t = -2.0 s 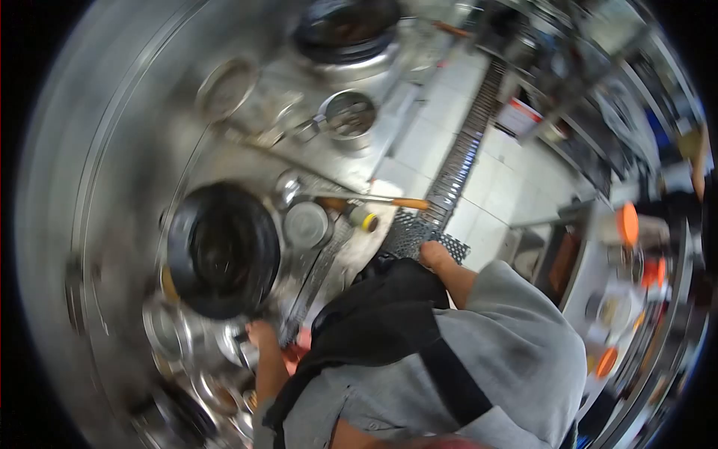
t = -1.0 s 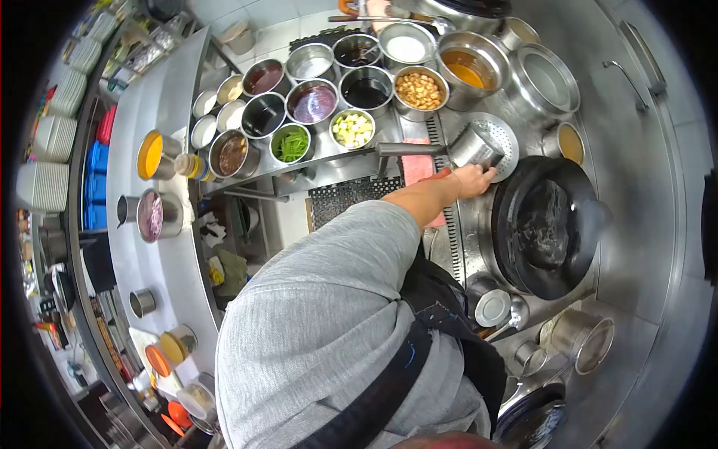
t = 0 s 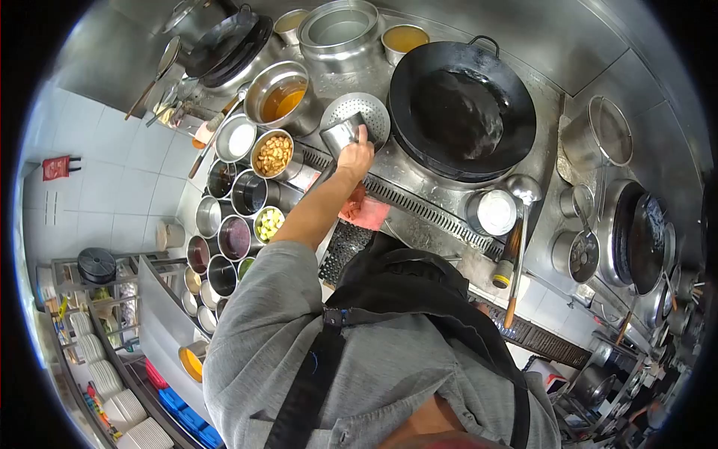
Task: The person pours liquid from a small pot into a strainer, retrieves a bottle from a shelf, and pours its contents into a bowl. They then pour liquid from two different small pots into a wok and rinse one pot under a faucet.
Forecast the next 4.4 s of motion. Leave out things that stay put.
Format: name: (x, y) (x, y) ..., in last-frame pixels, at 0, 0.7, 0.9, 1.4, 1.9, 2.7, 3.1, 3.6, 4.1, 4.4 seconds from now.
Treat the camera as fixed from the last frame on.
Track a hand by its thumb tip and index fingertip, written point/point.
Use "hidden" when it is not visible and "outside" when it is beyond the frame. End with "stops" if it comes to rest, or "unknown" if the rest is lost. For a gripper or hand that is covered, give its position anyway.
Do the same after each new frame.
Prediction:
small steel pot: (252, 193) (252, 193) (252, 193) (252, 193) (252, 193) (252, 193) (251, 192) (241, 194) (220, 180) (236, 136)
long-handled fine mesh strainer: (610, 130) (610, 130) (610, 130) (610, 130) (576, 84) (532, 81) (475, 75) (440, 73) (372, 112) (343, 133)
left hand: (367, 146)/(362, 143) (362, 131)/(356, 126) (332, 126)/(328, 126) (325, 158)/(324, 149) (321, 231)/(319, 226) (221, 214)/(223, 214) (235, 200)/(233, 200) (226, 201)/(227, 203) (203, 187)/(202, 191) (213, 138)/(212, 143)
right hand: (470, 302)/(470, 304) (477, 307)/(477, 307) (499, 305)/(498, 308) (608, 179)/(620, 180) (558, 168)/(565, 156) (510, 202)/(513, 191) (473, 216)/(485, 201) (453, 216)/(459, 197) (444, 213)/(446, 190) (422, 212)/(423, 191)

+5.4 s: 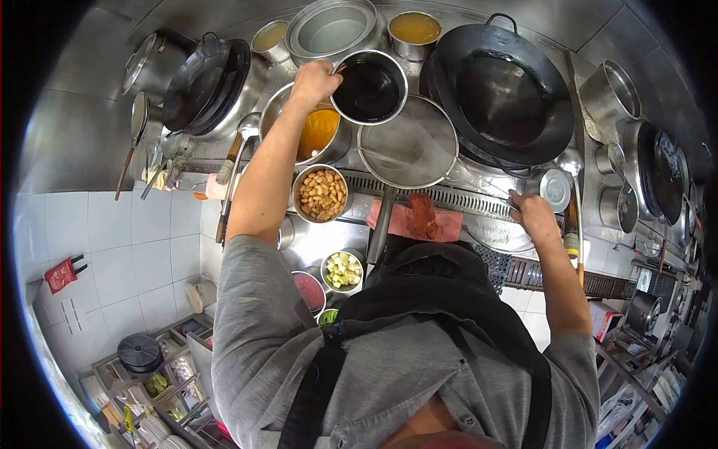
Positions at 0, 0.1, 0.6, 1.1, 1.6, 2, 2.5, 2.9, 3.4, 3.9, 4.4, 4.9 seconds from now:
left hand: (338, 76)/(329, 77) (338, 75)/(330, 75) (339, 72)/(329, 73) (342, 75)/(334, 73) (340, 74)/(332, 72) (337, 75)/(331, 72) (340, 75)/(333, 72) (342, 73)/(334, 69) (342, 73)/(336, 66) (341, 70)/(334, 65) (341, 72)/(336, 66) (344, 71)/(340, 66)

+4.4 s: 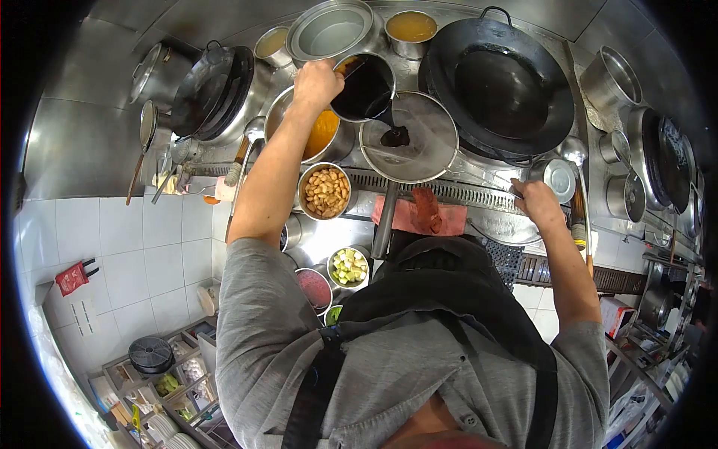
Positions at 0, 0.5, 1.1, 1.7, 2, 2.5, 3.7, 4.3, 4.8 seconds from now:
small steel pot: (362, 86) (366, 85) (369, 85) (372, 85) (374, 83) (374, 77) (380, 60) stops
left hand: (337, 71)/(332, 66) (339, 71)/(335, 66) (343, 71)/(339, 69) (347, 77)/(344, 74) (347, 78)/(344, 77) (347, 81)/(345, 77) (345, 76)/(340, 79) (342, 80)/(338, 84) (341, 82)/(336, 87)

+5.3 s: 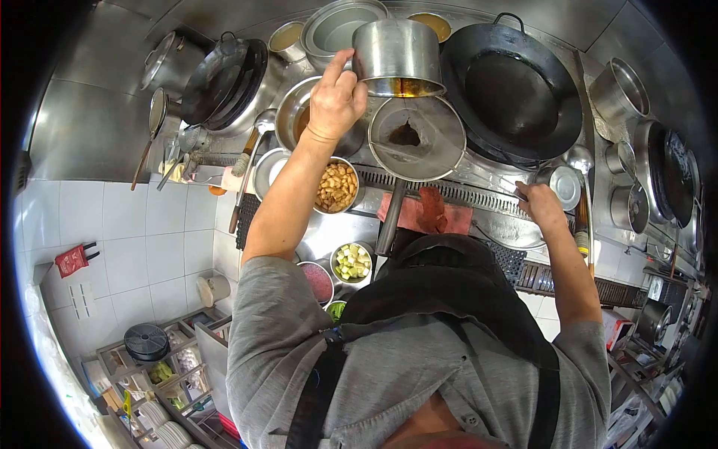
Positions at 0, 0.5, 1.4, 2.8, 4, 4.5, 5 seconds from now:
small steel pot: (397, 57) (396, 57) (393, 56) (396, 56) (329, 132) (306, 166) (356, 148)
long-handled fine mesh strainer: (417, 136) (417, 136) hidden hidden (415, 139) (411, 132) (399, 99)
left hand: (355, 78)/(349, 83) (355, 76)/(349, 82) (350, 77)/(343, 81) (351, 77)/(344, 83) (308, 156)/(310, 156) (283, 185)/(286, 193) (330, 150)/(331, 155)

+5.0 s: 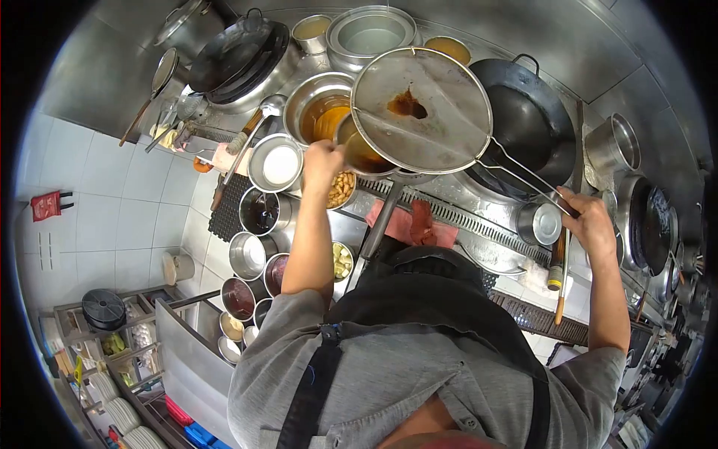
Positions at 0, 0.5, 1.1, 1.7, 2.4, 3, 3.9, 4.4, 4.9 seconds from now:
small steel pot: hidden (409, 150) (409, 150) (409, 150) (409, 150) (409, 150) (409, 150) (406, 151) (383, 176)
small steel pot: (363, 149) (448, 135) (490, 186) (497, 157) (510, 115) (530, 134) (528, 123) stops
long-handled fine mesh strainer: (422, 110) (487, 88) (599, 90) (580, 116) (603, 110) (601, 123) (597, 111) (591, 110) (563, 85)
left hand: (339, 145)/(338, 150) (421, 123)/(417, 133) (469, 183)/(464, 193) (485, 160)/(484, 170) (512, 101)/(507, 96) (533, 126)/(527, 124) (399, 168)/(400, 174) (390, 167)/(386, 170) (358, 198)/(359, 203)
right hand: (568, 216)/(561, 187) (593, 222)/(593, 208) (629, 171)/(632, 161) (607, 183)/(604, 175) (604, 201)/(602, 194) (607, 220)/(606, 211) (601, 207)/(599, 201) (595, 211)/(596, 204) (578, 189)/(579, 183)

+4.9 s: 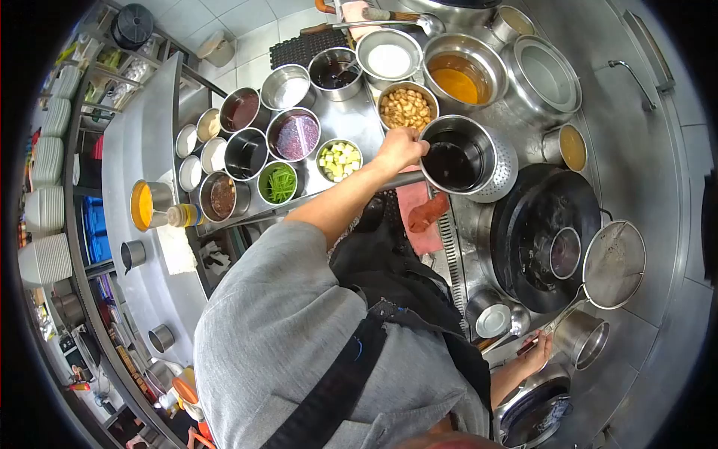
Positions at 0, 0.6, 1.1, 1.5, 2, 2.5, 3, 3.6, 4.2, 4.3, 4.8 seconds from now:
small steel pot: (458, 155) (353, 109) (342, 103) (347, 106) (346, 115) stops
long-handled fine mesh strainer: (614, 265) (613, 253) (614, 259) (616, 254) (613, 253) (616, 272) (606, 304) (592, 335) (597, 286) (587, 274) (575, 269)
left hand: (424, 145)/(418, 149) (317, 109)/(315, 115) (314, 107)/(312, 111) (320, 103)/(317, 107) (324, 102)/(321, 103) (320, 82)/(320, 81) (491, 183)/(495, 177) (561, 269)/(561, 264) (558, 240)/(556, 237) (557, 241)/(555, 237) (552, 235)/(545, 232)
right hand: (544, 329)/(547, 326) (540, 313)/(545, 310) (539, 315)/(541, 315) (543, 314)/(545, 313) (542, 315)/(544, 315) (545, 322)/(548, 321) (535, 348)/(537, 344) (517, 375)/(522, 370) (534, 351)/(544, 347) (535, 348)/(545, 344) (533, 342)/(542, 336)

